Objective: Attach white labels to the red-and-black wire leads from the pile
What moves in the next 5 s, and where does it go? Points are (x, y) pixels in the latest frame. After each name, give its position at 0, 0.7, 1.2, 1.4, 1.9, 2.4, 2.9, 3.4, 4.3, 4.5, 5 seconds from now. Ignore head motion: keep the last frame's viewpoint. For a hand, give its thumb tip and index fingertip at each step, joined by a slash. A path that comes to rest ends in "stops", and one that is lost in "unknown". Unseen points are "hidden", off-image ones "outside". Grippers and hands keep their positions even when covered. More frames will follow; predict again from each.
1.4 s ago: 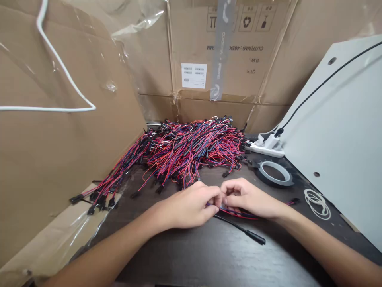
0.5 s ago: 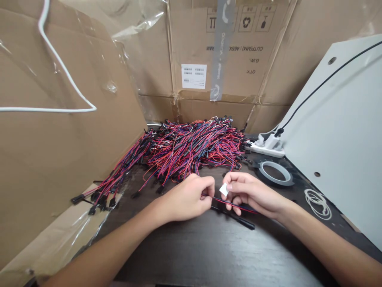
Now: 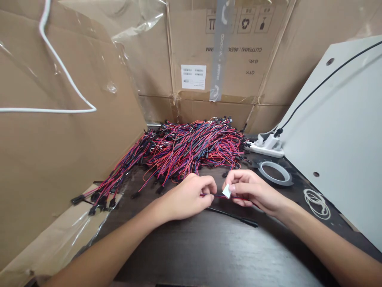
red-and-black wire lead with connectors: (217, 195) (220, 191) (220, 199) (220, 205) (223, 208) (222, 206) (222, 207) (222, 208) (218, 198) (217, 194) (216, 192)
small white label: (227, 191) (229, 188) (226, 191) (223, 198) (224, 204) (222, 201) (223, 202) (222, 203) (217, 193) (216, 190) (216, 187)
left hand: (210, 196)/(214, 198) (212, 191)/(213, 194) (209, 197)/(213, 202) (209, 203)/(215, 208) (212, 205)/(217, 211) (211, 203)/(215, 209) (210, 203)/(215, 210) (210, 205)/(214, 216) (205, 194)/(209, 201) (206, 192)/(209, 197) (208, 191)/(210, 196)
right hand: (227, 190)/(230, 190) (229, 186)/(232, 186) (226, 190)/(229, 190) (223, 196)/(225, 196) (223, 202)/(225, 204) (223, 201)/(226, 201) (224, 202)/(225, 201) (223, 204)/(225, 203) (221, 197)/(224, 200) (223, 198)/(225, 198) (223, 194)/(222, 197)

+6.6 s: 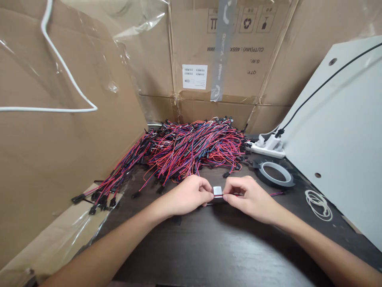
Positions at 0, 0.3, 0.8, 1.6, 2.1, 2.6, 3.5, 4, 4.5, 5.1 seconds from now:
red-and-black wire lead with connectors: (218, 196) (219, 197) (219, 197) (220, 201) (218, 204) (218, 205) (219, 208) (218, 206) (219, 201) (219, 199)
small white label: (218, 191) (217, 191) (219, 192) (219, 196) (216, 199) (216, 201) (216, 203) (216, 201) (216, 196) (218, 194)
left hand: (211, 197)/(213, 200) (214, 200)/(214, 204) (218, 201)/(217, 200) (219, 205)/(218, 206) (216, 209)/(216, 209) (218, 211)/(216, 212) (217, 213)/(217, 216) (220, 210)/(217, 213) (220, 206)/(217, 207) (216, 202)/(216, 206)
right hand: (225, 196)/(231, 202) (224, 196)/(230, 203) (224, 197)/(231, 203) (224, 200)/(231, 204) (223, 203)/(228, 209) (224, 205)/(229, 211) (223, 209)/(224, 215) (220, 207)/(224, 214) (219, 203)/(225, 208) (220, 200)/(223, 203)

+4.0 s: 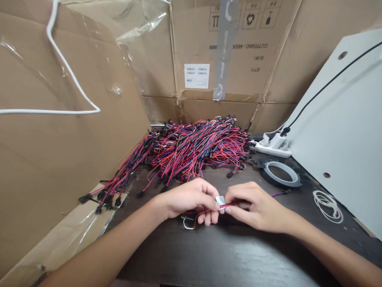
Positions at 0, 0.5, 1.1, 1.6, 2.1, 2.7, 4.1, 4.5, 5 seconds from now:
red-and-black wire lead with connectors: (223, 206) (223, 202) (223, 199) (221, 200) (221, 197) (223, 195) (224, 195) (224, 197) (225, 199)
small white label: (220, 202) (220, 196) (222, 194) (219, 194) (220, 191) (222, 191) hidden hidden hidden
left hand: (224, 211)/(221, 214) (224, 207)/(222, 208) (220, 202)/(220, 207) (221, 203)/(219, 205) (223, 201)/(220, 201) (227, 206)/(220, 201) (226, 199)/(221, 201) (222, 207)/(221, 202) (226, 202)/(220, 203)
right hand: (224, 208)/(229, 215) (223, 203)/(229, 209) (224, 201)/(228, 204) (226, 201)/(224, 204) (226, 195)/(226, 201) (225, 194)/(228, 199) (226, 196)/(228, 198) (233, 199)/(227, 206) (233, 200)/(227, 209)

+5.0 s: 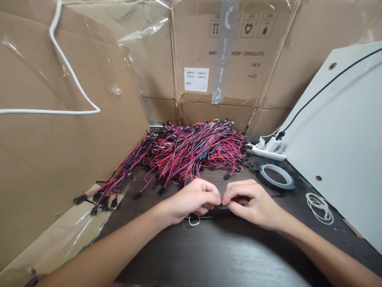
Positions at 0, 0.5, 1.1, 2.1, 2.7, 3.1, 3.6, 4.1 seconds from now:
left hand: (223, 203)/(217, 204) (221, 203)/(216, 202) (216, 206)/(212, 203) (212, 200)/(212, 202) (211, 199)/(212, 201) (210, 198)/(212, 201) (211, 196)/(211, 198) (212, 192)/(211, 199)
right hand: (229, 201)/(224, 210) (229, 201)/(224, 204) (227, 203)/(225, 207) (225, 201)/(227, 207) (225, 201)/(226, 206) (223, 201)/(226, 206) (222, 199)/(226, 204) (221, 197)/(228, 202)

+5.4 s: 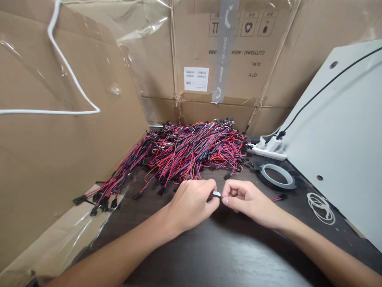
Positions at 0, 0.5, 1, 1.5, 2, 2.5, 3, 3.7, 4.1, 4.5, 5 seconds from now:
left hand: (212, 195)/(212, 197) (211, 194)/(213, 196) (210, 194)/(212, 196) (210, 196)/(213, 197) (209, 197)/(212, 199) (209, 198)/(212, 199) (211, 199)/(215, 201) (220, 200)/(216, 202) (220, 200)/(217, 203) (220, 197)/(220, 203) (220, 197)/(222, 200)

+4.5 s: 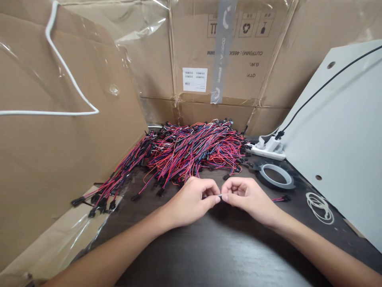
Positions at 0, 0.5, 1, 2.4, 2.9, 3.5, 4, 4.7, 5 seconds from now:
red-and-black wire lead with connectors: (220, 196) (221, 196) (223, 197) (222, 195) (220, 198) (222, 199) (228, 207) (230, 203) (227, 202)
left hand: (219, 198)/(219, 203) (219, 197)/(221, 201) (218, 197)/(223, 199) (219, 195)/(220, 199) (219, 201)/(219, 204) (218, 199)/(212, 207) (221, 204)/(212, 212) (231, 202)/(215, 207) (230, 203)/(220, 205)
right hand: (220, 198)/(223, 199) (222, 195)/(226, 197) (224, 198)/(227, 198) (222, 194)/(225, 197) (219, 197)/(224, 200) (221, 200)/(223, 205) (218, 215)/(226, 220) (217, 205)/(221, 215) (216, 217)/(206, 216)

